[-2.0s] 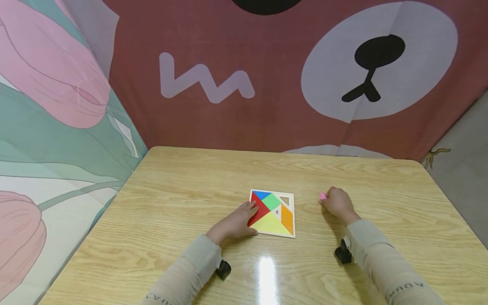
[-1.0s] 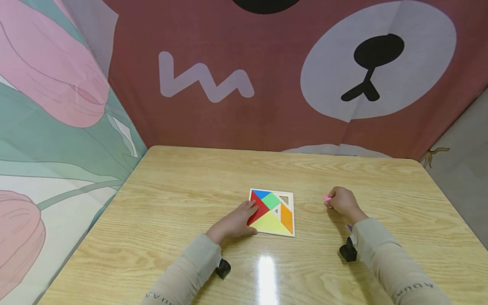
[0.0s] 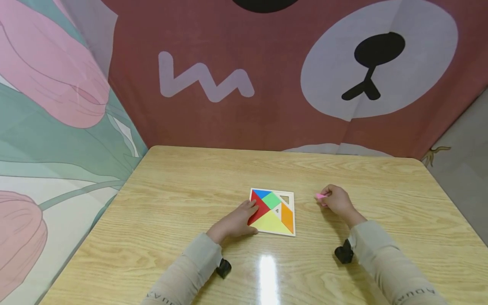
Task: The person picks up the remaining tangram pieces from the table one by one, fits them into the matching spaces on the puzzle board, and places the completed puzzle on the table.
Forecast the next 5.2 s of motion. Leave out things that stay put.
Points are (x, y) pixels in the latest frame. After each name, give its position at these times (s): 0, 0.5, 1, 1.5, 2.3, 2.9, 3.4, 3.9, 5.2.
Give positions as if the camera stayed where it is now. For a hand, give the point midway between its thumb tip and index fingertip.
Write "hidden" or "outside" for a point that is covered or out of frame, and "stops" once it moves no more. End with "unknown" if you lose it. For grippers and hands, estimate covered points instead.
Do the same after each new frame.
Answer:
small pink triangle piece: (320, 197) (318, 197) (316, 197) (312, 200) (303, 208) (295, 210) (289, 209) (285, 210) (279, 211)
right hand: (324, 199) (318, 198) (315, 197) (310, 197) (303, 201) (297, 202) (293, 201) (290, 202) (282, 204)

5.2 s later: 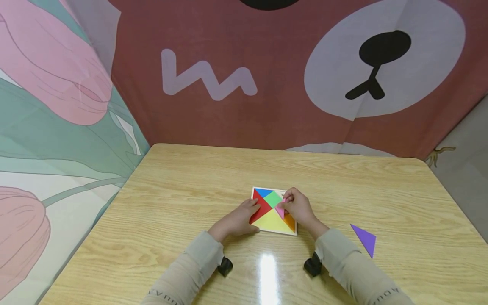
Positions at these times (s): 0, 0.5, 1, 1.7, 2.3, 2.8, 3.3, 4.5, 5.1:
right hand: (284, 203) (283, 203) (281, 203) (284, 205) (285, 209) (282, 211) (287, 211) (310, 211) (319, 214)

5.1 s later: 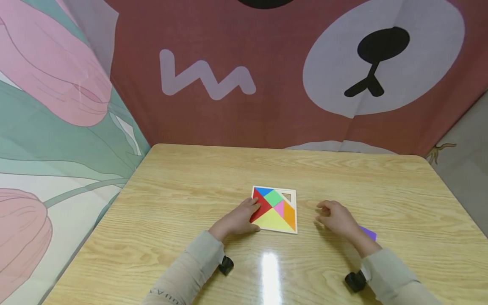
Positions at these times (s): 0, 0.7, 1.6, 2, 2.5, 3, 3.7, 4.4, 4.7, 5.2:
right hand: (319, 212) (327, 215) (340, 217) (347, 218) (352, 222) (359, 227) (367, 231) (372, 236) stops

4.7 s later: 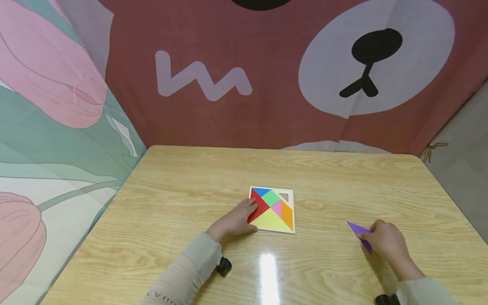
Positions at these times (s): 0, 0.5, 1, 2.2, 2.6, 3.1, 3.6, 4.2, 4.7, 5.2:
purple triangle piece: (363, 235) (362, 235) (359, 232) (342, 221) (335, 219) (328, 216) (323, 213) (314, 209) (304, 206) (299, 204)
right hand: (369, 235) (370, 235) (372, 231) (352, 218) (346, 216) (340, 213) (333, 208) (324, 205) (316, 203) (311, 200)

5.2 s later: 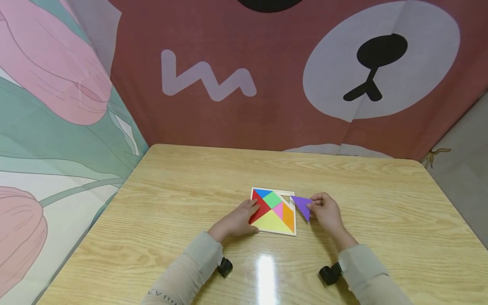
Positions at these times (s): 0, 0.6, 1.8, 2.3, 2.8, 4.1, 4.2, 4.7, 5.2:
purple triangle piece: (303, 206) (299, 204) (293, 201) (291, 199) (289, 198) (287, 197) (287, 197) (287, 198) hidden
right hand: (312, 202) (306, 201) (301, 198) (299, 195) (297, 194) stops

